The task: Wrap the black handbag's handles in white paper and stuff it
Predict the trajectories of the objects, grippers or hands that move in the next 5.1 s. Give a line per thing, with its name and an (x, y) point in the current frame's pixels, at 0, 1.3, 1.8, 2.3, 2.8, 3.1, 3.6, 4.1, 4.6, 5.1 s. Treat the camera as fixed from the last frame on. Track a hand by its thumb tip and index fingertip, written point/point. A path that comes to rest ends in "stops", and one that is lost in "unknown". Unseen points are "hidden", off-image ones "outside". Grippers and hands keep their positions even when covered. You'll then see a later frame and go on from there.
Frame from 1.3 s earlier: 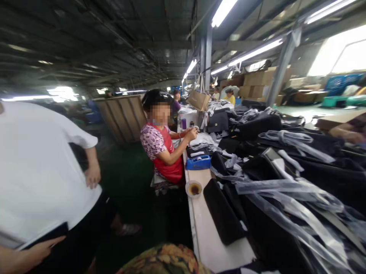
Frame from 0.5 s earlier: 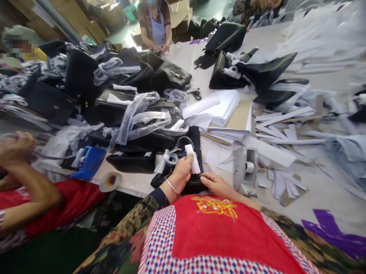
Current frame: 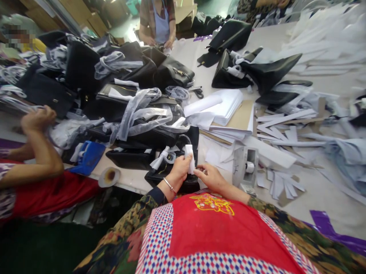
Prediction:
right hand: (195, 171)/(194, 171) (193, 171)/(194, 176) (195, 160)/(195, 172) (193, 163)/(196, 170) (192, 169)/(195, 171) (222, 175)/(218, 172) (256, 186)/(252, 187) (256, 193)/(253, 197) (245, 204)/(247, 212) (195, 165)/(198, 171)

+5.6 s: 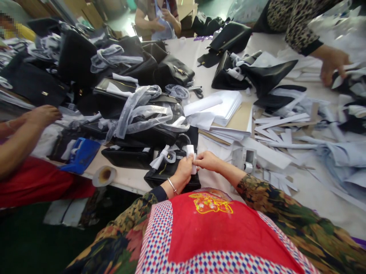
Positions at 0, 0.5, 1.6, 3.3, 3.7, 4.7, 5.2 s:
left hand: (193, 152)/(196, 158) (192, 152)/(195, 158) (193, 152)/(197, 156) (195, 156)/(193, 164) (197, 161)/(193, 163) unknown
right hand: (194, 163)/(198, 167) (200, 166)/(196, 167) (196, 166)/(193, 167) (196, 160)/(197, 167) (185, 154)/(191, 157) unknown

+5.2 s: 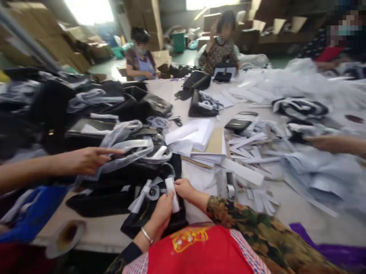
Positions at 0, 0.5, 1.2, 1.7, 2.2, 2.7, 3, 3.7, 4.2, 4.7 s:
bunch of brown cardboard strips: hidden hidden hidden (271, 213) (283, 206) (284, 183) (274, 165) (265, 133) (269, 139) (230, 138)
right hand: (171, 186)/(172, 191) (230, 191)/(224, 188) (276, 180)/(271, 177) (258, 200)/(268, 197) (282, 195)/(278, 198) (277, 181)/(274, 184) (266, 168)/(266, 170) (251, 142)/(248, 141) (256, 155)/(257, 156) (224, 142)/(225, 145)

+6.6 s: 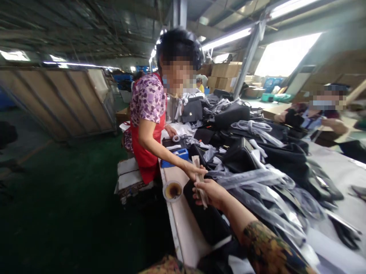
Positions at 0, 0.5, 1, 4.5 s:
bunch of brown cardboard strips: (200, 181) (220, 191) hidden hidden
right hand: (194, 186)/(194, 184) outside outside outside

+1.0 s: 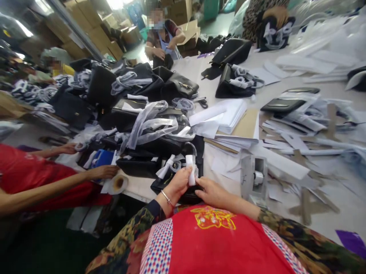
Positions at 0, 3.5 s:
right hand: (196, 192)/(192, 187) (230, 176)/(229, 178)

